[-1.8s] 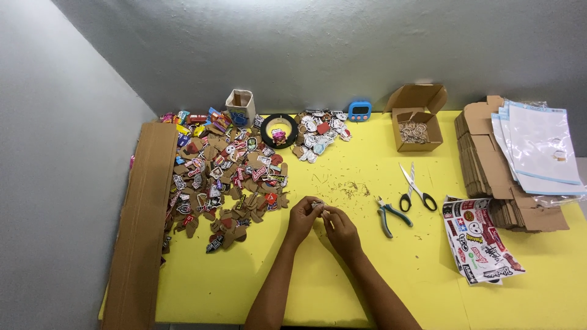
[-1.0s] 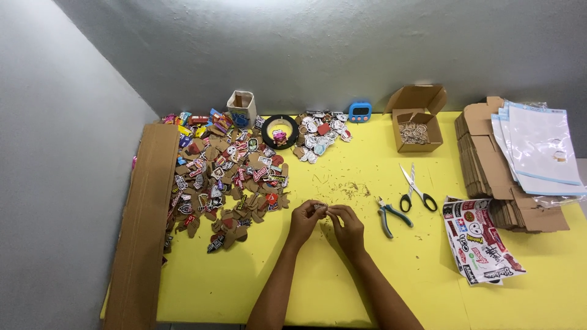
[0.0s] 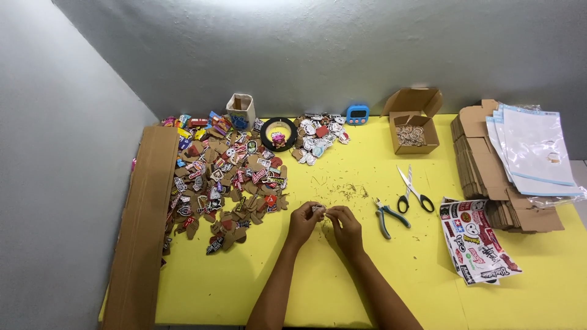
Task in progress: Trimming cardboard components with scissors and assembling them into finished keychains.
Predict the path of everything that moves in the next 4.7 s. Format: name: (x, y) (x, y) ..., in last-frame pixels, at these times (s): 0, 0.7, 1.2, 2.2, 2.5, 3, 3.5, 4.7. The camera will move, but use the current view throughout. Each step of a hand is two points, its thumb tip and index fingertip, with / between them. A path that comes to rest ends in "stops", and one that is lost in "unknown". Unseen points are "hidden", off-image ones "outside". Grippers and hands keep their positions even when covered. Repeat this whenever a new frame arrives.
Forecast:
small cardboard charm with white sticker: (317, 210) (318, 210) (320, 212) (322, 210) (324, 210) (328, 210) stops
short thin wooden toothpick: (326, 214) (325, 213) (328, 213) (345, 201) (333, 209) stops
left hand: (321, 209)/(322, 207) (322, 210)/(323, 207) (324, 213)/(324, 209) (326, 213)/(322, 205) stops
right hand: (328, 213)/(327, 215) (329, 211)/(328, 213) (331, 209)/(330, 211) (343, 206)/(344, 199) (337, 209)/(339, 207) (339, 206)/(342, 206) (338, 206)/(343, 207) (335, 211)/(339, 212)

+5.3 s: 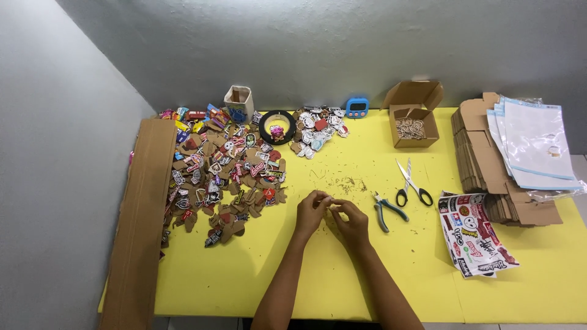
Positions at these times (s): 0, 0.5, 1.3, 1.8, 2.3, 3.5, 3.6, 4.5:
right hand: (331, 209)/(333, 212) (333, 207)/(334, 210) (342, 201)/(344, 204) (340, 203)/(342, 205) (337, 204)/(340, 205) stops

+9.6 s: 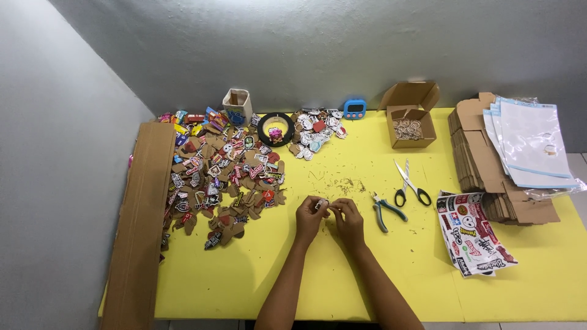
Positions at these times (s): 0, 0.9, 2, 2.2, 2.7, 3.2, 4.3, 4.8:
short thin wooden toothpick: (328, 208) (331, 208) (348, 197) (353, 196) (355, 195) (354, 196) hidden hidden
right hand: (332, 206)/(331, 207) (334, 205)/(333, 206) (353, 199)/(351, 201) (359, 197)/(355, 196) (355, 196)/(355, 192) (353, 199)/(354, 190) (406, 133)/(396, 121) (415, 122)/(409, 115)

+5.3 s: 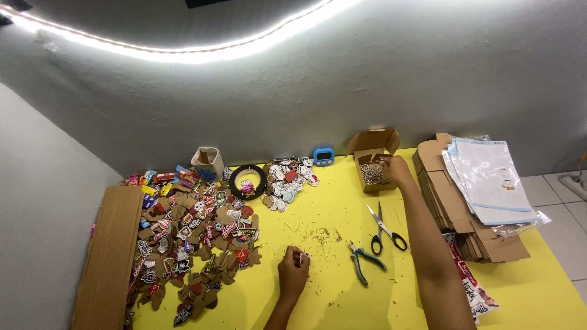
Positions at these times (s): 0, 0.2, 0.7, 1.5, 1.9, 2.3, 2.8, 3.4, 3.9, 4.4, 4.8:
small cardboard charm with white sticker: (301, 258) (301, 258) (302, 258) (307, 260) (309, 269) stops
metal key ring with chain: (380, 162) (382, 164) (382, 167) (363, 187) (338, 220) (321, 243) (317, 254) (314, 261) (310, 261) (307, 261) (305, 264)
left hand: (304, 255)/(303, 259) (305, 256)/(303, 260) (305, 255)/(303, 260) (311, 257)/(310, 260) (312, 256)/(307, 248) (315, 254)/(315, 248) (315, 261)/(312, 257) (312, 259)/(307, 255) (309, 261)/(306, 256) (307, 265)/(304, 262) (305, 268)/(305, 265)
right hand: (382, 162)/(378, 163) (385, 167)/(380, 163) (382, 164)/(382, 165) (366, 183)/(362, 185) (340, 220)/(337, 220) (324, 238)/(321, 240) (322, 249)/(319, 249) (317, 265)/(315, 258) (312, 264)/(312, 261) (312, 264)/(310, 262) (308, 264)/(306, 264)

